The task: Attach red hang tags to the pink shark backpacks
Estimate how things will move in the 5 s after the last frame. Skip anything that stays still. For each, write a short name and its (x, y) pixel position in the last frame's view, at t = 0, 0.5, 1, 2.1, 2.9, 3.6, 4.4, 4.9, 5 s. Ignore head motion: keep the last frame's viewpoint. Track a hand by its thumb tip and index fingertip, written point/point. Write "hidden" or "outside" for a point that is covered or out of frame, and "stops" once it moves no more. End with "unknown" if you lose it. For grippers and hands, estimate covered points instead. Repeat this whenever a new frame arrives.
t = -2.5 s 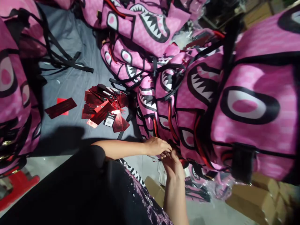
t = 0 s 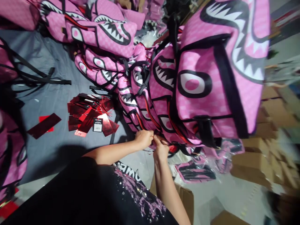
red hang tag with barcode label: (150, 149) (149, 147) (145, 147) (145, 146) (145, 147) (139, 139) stops
left hand: (151, 137)/(152, 138) (151, 137)/(151, 138) (153, 138)/(153, 139) (152, 136)/(152, 136) (151, 135)/(151, 134) (140, 125)/(142, 124) (100, 117)/(101, 118) (102, 119)/(100, 115) (101, 118)/(100, 115)
right hand: (154, 136)/(155, 137) (153, 134)/(154, 135) (155, 134)/(155, 135) (154, 134)/(155, 137) (153, 133)/(154, 136) (154, 135)/(155, 139) (122, 135)/(121, 137) (108, 125)/(109, 128) (106, 123)/(106, 126)

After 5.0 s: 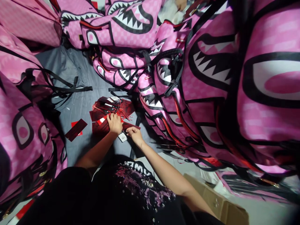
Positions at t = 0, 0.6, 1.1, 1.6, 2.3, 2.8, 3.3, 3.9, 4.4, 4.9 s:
red hang tag with barcode label: hidden hidden (122, 131) (155, 153) (181, 157) (174, 154) (197, 156) (184, 151) (194, 161) (230, 178)
bunch of red hang tags: (112, 116) (112, 113) (108, 112) (110, 116) stops
left hand: (122, 122)/(120, 119) (124, 122)/(125, 121) (127, 112)/(128, 111) (161, 145)/(159, 145) (181, 145)/(181, 146) (169, 146)/(172, 147) (185, 154)/(187, 158) (190, 141)/(189, 144) (196, 154)/(202, 156) (225, 172)/(234, 175)
right hand: (127, 129)/(127, 131) (126, 119)/(126, 122) (128, 125)/(127, 129) (163, 151)/(158, 149) (218, 168)/(209, 164) (211, 162)/(210, 158) (225, 167)/(220, 158) (213, 159)/(224, 148) (241, 190)/(249, 180) (263, 192)/(260, 181)

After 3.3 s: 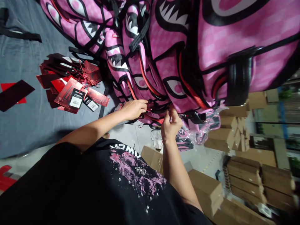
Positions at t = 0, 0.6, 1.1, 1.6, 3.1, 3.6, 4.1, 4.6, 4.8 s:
red hang tag with barcode label: (152, 108) (143, 101) (149, 106) (170, 118) (164, 132) (175, 135) (174, 130) (175, 127) (176, 127)
left hand: (144, 108)/(145, 112) (148, 91)/(147, 93) (151, 98)/(155, 101) (168, 113)/(172, 116) (176, 121)/(177, 118) (189, 128)/(184, 127) (185, 125)/(183, 124) (184, 119)/(183, 122) (181, 120)/(180, 123)
right hand: (168, 112)/(166, 109) (162, 110)/(169, 101) (174, 125)/(179, 117) (184, 121)/(184, 116) (192, 129)/(186, 127) (197, 126)/(190, 124) (195, 122)/(188, 121) (196, 118)/(190, 118) (196, 119)/(189, 118)

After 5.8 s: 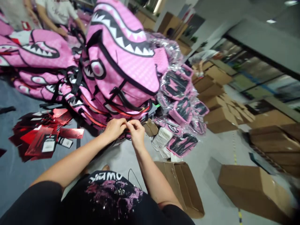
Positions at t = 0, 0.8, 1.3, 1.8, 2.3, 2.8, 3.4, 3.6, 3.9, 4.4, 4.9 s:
red hang tag with barcode label: hidden hidden (131, 133) (132, 133) (133, 132) (133, 132) (124, 131) stops
red hang tag with barcode label: hidden hidden hidden hidden hidden hidden hidden hidden hidden (31, 136) (36, 130)
bunch of red hang tags: (42, 133) (42, 133) (42, 133) (42, 133) (42, 133) (42, 133) (42, 133) (42, 133) (47, 126) (36, 126) (23, 134)
left hand: (127, 124)/(127, 126) (128, 128)/(129, 129) (130, 127)/(131, 127) (129, 128)/(131, 127) (130, 128)/(131, 127) (129, 127)/(130, 126) (76, 117)/(78, 118) (59, 116)/(60, 119) (55, 114)/(55, 118) (21, 129)/(24, 134) (25, 120)/(32, 118)
right hand: (129, 123)/(129, 125) (132, 124)/(131, 127) (131, 125)/(132, 125) (129, 125)/(133, 125) (130, 126)/(134, 124) (129, 125)/(133, 124) (131, 128)/(137, 122) (114, 132)/(117, 124) (79, 126)/(76, 126) (56, 132)/(52, 132) (54, 139)/(53, 130)

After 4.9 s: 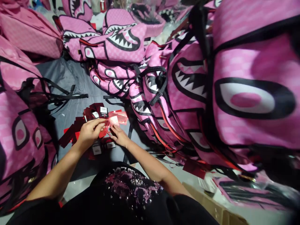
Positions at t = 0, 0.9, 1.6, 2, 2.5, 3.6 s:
red hang tag with barcode label: (102, 129) (184, 144) (193, 146) (220, 155) (222, 166) (253, 171)
left hand: (102, 125)/(104, 122) (198, 133)/(203, 127) (202, 129)/(206, 126) (233, 145)/(237, 145) (230, 148)/(237, 145) (267, 163)/(256, 160)
right hand: (110, 138)/(109, 128) (268, 170)/(283, 149) (289, 171)/(287, 151) (262, 163)/(253, 157) outside/(291, 198) outside/(291, 169)

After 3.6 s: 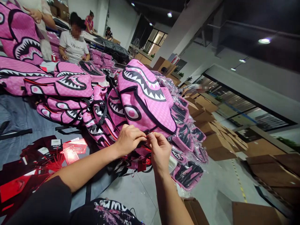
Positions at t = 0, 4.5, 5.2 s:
red hang tag with barcode label: (143, 143) (138, 150) (121, 145)
left hand: (146, 138)/(145, 138) (139, 140)/(145, 138) (87, 148)/(89, 147)
right hand: (150, 133)/(150, 137) (143, 142)/(147, 143) (144, 154)/(148, 144)

